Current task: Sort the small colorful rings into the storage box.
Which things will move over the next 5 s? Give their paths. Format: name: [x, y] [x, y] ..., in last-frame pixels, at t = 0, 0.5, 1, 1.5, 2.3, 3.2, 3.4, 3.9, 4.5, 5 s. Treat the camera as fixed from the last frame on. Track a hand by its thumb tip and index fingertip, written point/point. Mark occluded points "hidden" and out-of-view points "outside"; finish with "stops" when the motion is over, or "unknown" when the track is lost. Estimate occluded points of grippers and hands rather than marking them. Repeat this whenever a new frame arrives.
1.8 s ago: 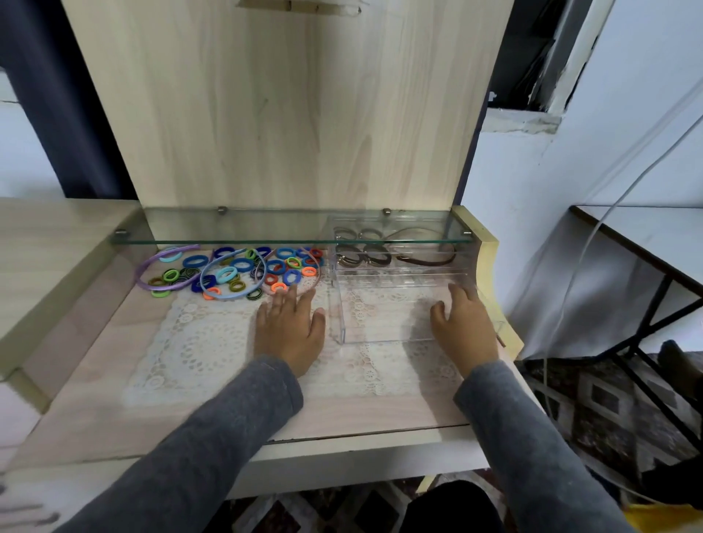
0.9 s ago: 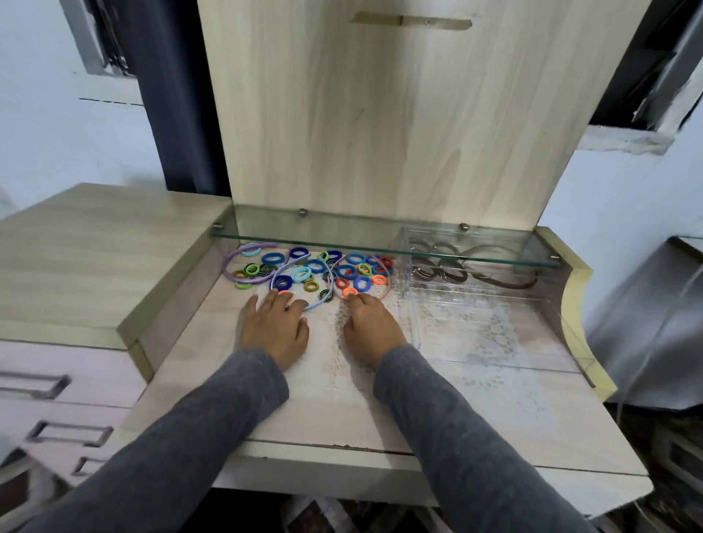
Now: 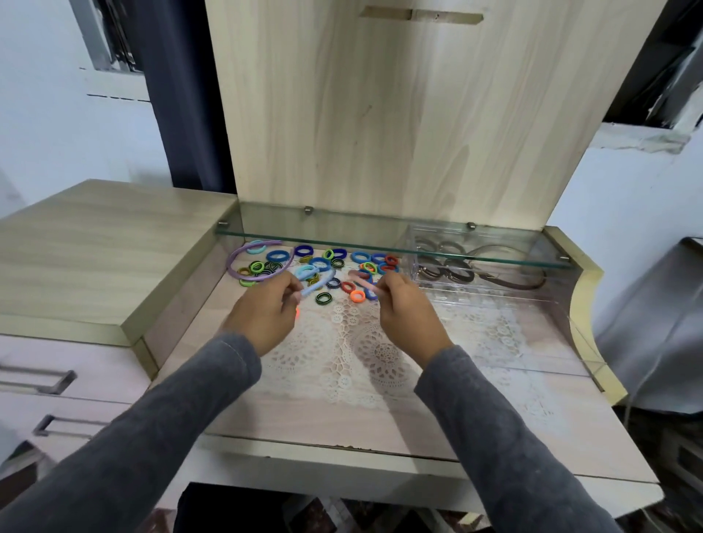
light blue headband: [313, 284] [314, 279] [328, 302] [344, 303] [349, 301] [358, 303] [360, 304] [359, 304] [357, 304] [360, 300]
pink headband: [368, 285] [372, 275] [363, 306] [356, 311] [360, 310] [370, 310] stops
purple headband: [260, 260] [260, 260] [260, 260] [260, 260] [262, 261] [267, 271] [272, 265] [286, 259] [328, 299] [350, 304]
left hand: [297, 291]/[302, 291] [303, 247]/[315, 244] [338, 276]/[343, 258] [343, 272]/[350, 255] [239, 287]/[239, 264] [252, 277]/[258, 267] [258, 269]/[269, 256] [273, 240]/[284, 245] [336, 271]/[346, 255] [353, 280]/[361, 258]
right hand: [381, 288]/[380, 293] [387, 252]/[377, 254] [357, 268]/[345, 267] [348, 263]/[338, 267] [354, 264]/[363, 254] [368, 268]/[376, 257] [368, 265]/[377, 255] [367, 268]/[375, 256] [361, 265]/[370, 255] [357, 263]/[366, 258]

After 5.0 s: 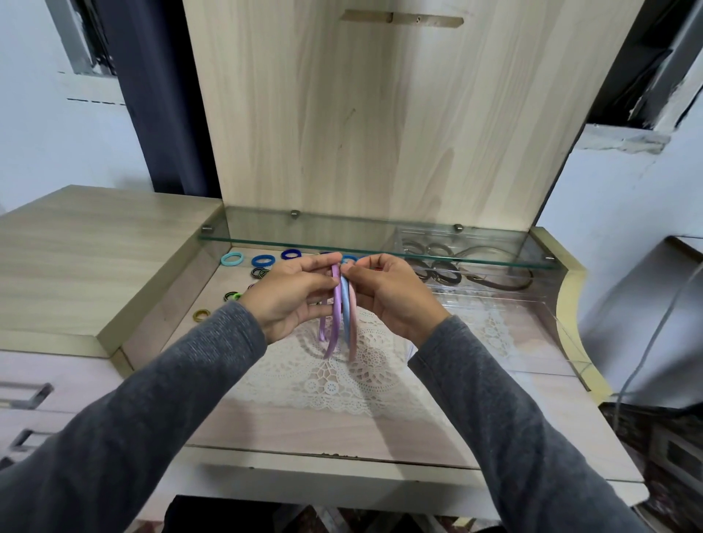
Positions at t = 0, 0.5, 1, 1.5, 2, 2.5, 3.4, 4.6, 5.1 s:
light blue headband: [345, 304] [355, 312] [363, 311] [389, 300] [440, 289] [476, 304] [467, 327] stops
pink headband: [353, 315] [363, 317] [375, 314] [407, 303] [446, 292] [479, 308] [469, 331] stops
purple headband: [334, 309] [343, 315] [351, 313] [377, 299] [440, 287] [477, 303] [469, 326] stops
left hand: [338, 284]/[346, 262] [342, 280]/[347, 253] [340, 296]/[334, 272] [367, 293]/[372, 276] [397, 267]/[407, 267] [436, 278]/[440, 273] [441, 303]/[439, 294] [431, 302]/[437, 302] [427, 304]/[437, 306]
right hand: [341, 267]/[351, 262] [341, 271]/[362, 263] [346, 267]/[373, 253] [368, 247]/[362, 255] [448, 255]/[455, 257] [493, 282]/[499, 283] [488, 313]/[488, 315] [492, 321]/[483, 318] [497, 323]/[489, 320]

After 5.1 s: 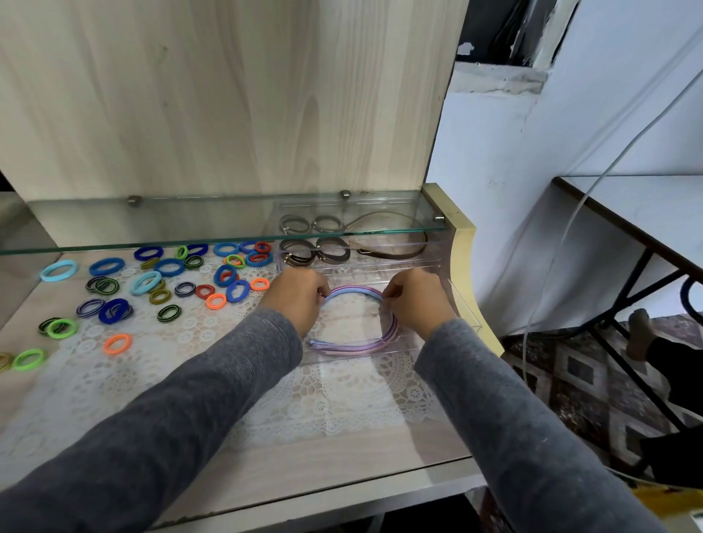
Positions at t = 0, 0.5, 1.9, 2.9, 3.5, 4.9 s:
light blue headband: [351, 318] [352, 319] [350, 318] [403, 312] [415, 311] [415, 311]
pink headband: [354, 322] [355, 322] [352, 322] [404, 315] [416, 314] [416, 314]
purple headband: [351, 316] [352, 318] [348, 317] [402, 311] [415, 310] [415, 310]
small orange ring: [116, 344] [116, 344] [116, 344] [116, 344] [116, 344] [145, 346]
small orange ring: [215, 301] [215, 301] [215, 301] [215, 301] hidden [204, 317]
left hand: [314, 290]/[327, 289] [341, 335]/[331, 294] [308, 314]/[312, 277] [305, 315]/[310, 278] [240, 308]/[250, 285] [143, 354]/[151, 349]
right hand: [392, 298]/[384, 295] [390, 303]/[385, 300] [367, 296]/[358, 286] [432, 305]/[431, 300] [316, 287]/[317, 280] [212, 319]/[218, 317]

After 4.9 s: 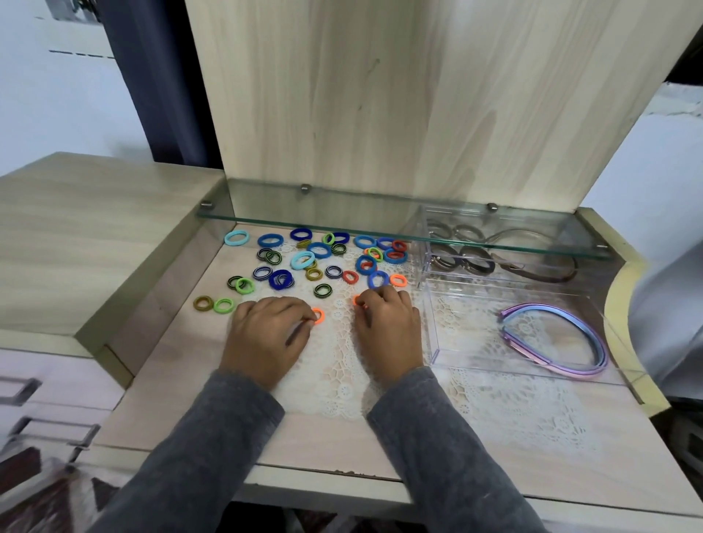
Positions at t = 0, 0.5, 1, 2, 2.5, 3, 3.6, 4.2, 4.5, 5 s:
small orange ring: [316, 315] [312, 315] [312, 315] [312, 315] [312, 315] [312, 315] [312, 315] [312, 317] [328, 329] [345, 340]
small orange ring: [357, 301] [312, 313] [312, 312] [312, 312] [312, 312] [312, 312] [312, 312] [312, 315] [328, 327] [346, 338]
small lime green ring: [223, 306] [225, 306] [226, 307] [307, 300] [318, 310] [312, 310] [312, 310] [316, 313] [332, 324] [346, 333]
small dark green ring: [323, 290] [323, 290] [323, 290] [344, 303] [341, 303] [317, 303] [314, 307] [317, 310] [333, 320] [347, 329]
left hand: [308, 322]/[311, 319] [236, 309]/[233, 297] [224, 318]/[223, 309] [301, 307]/[302, 303] [309, 318]/[312, 308] [282, 304]/[281, 282] [286, 311]/[269, 277] [287, 304]/[275, 269] [286, 307]/[280, 269] [316, 335]/[342, 310]
right hand: [361, 304]/[363, 303] [317, 316]/[318, 311] [337, 304]/[330, 279] [346, 311]/[349, 306] [343, 311]/[346, 308] [318, 309]/[321, 300] [309, 319]/[318, 308] [313, 325]/[318, 312] [333, 331]/[333, 320] [337, 333]/[339, 326]

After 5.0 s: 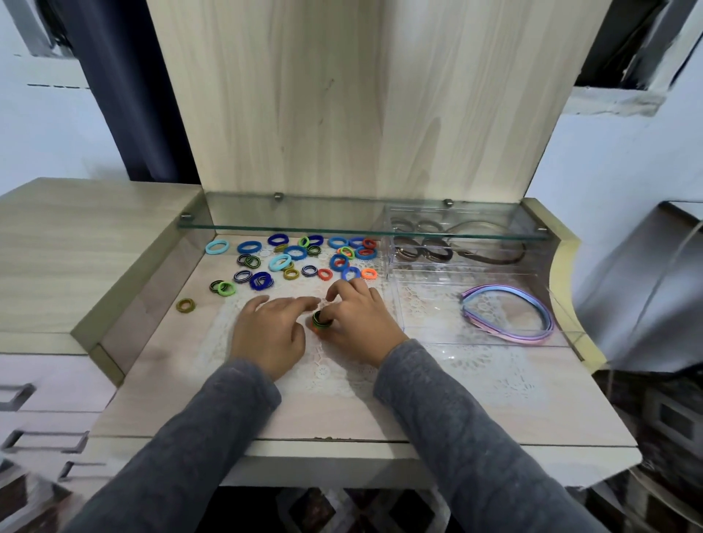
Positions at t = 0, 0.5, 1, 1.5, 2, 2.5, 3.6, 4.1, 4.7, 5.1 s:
small orange ring: [320, 325] [336, 330] [407, 310] [413, 327] [413, 333] stops
small orange ring: [320, 323] [336, 326] [407, 306] [413, 324] [414, 330] stops
small lime green ring: [321, 321] [337, 321] [407, 301] [414, 318] [414, 324] stops
small dark green ring: [322, 318] [338, 316] [408, 297] [414, 314] [414, 320] stops
left hand: [294, 325]/[317, 301] [316, 317]/[341, 295] [378, 307]/[410, 281] [409, 325]/[416, 285] [415, 338]/[413, 284] [410, 336]/[407, 314] [413, 334]/[407, 311] [380, 307]/[381, 291] [292, 311]/[282, 282] [249, 300]/[218, 276]
right hand: [312, 320]/[315, 316] [334, 324]/[333, 313] [400, 307]/[400, 296] [408, 322]/[406, 316] [430, 314]/[402, 316] [426, 319]/[404, 320] [420, 306]/[410, 310] [422, 300]/[413, 303] [330, 314]/[332, 296] [325, 298]/[334, 269]

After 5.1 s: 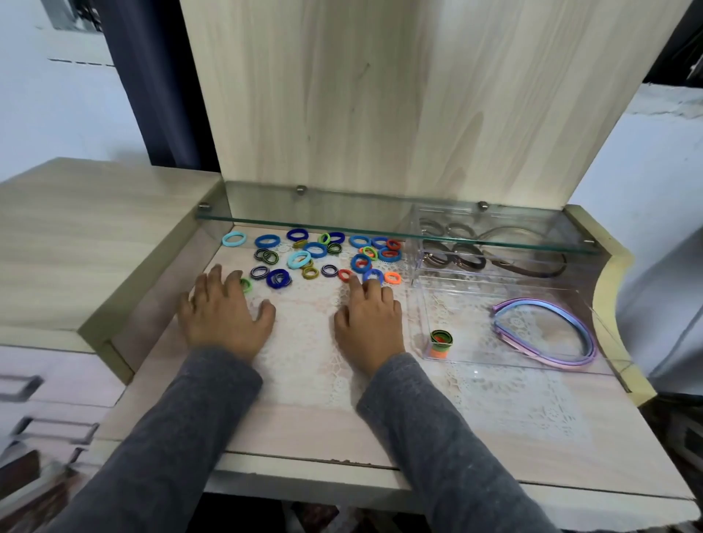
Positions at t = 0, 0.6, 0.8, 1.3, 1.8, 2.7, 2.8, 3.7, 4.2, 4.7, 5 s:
small lime green ring: [243, 285] [250, 285] [265, 286] [277, 297] [309, 309] stops
small red ring: [345, 275] [343, 288] [340, 292] [338, 294] [328, 290] [302, 308] stops
small navy striped ring: [330, 270] [330, 270] [330, 270] [330, 270] [330, 270] [330, 270] [330, 270] [319, 283] [304, 304] stops
small dark green ring: [238, 280] [238, 280] [238, 280] [238, 280] [238, 280] [243, 278] [244, 279] [253, 278] [277, 287] [304, 297] [306, 300]
left hand: [263, 299]/[233, 272] [247, 299]/[246, 298] [249, 299]/[251, 292] [269, 303]/[268, 301] [303, 313]/[305, 309] [248, 287]/[243, 278] [248, 285]/[243, 278] [249, 285]/[251, 285] [274, 288]/[275, 282] [297, 305]/[299, 301] [299, 310]/[301, 304]
right hand: [344, 303]/[354, 272] [342, 292]/[349, 287] [342, 293]/[348, 292] [345, 299]/[346, 294] [336, 293]/[335, 292] [313, 311]/[310, 307] [315, 306]/[313, 300] [325, 287]/[327, 288] [308, 308]/[311, 295] [330, 298]/[324, 284] [328, 300]/[324, 285]

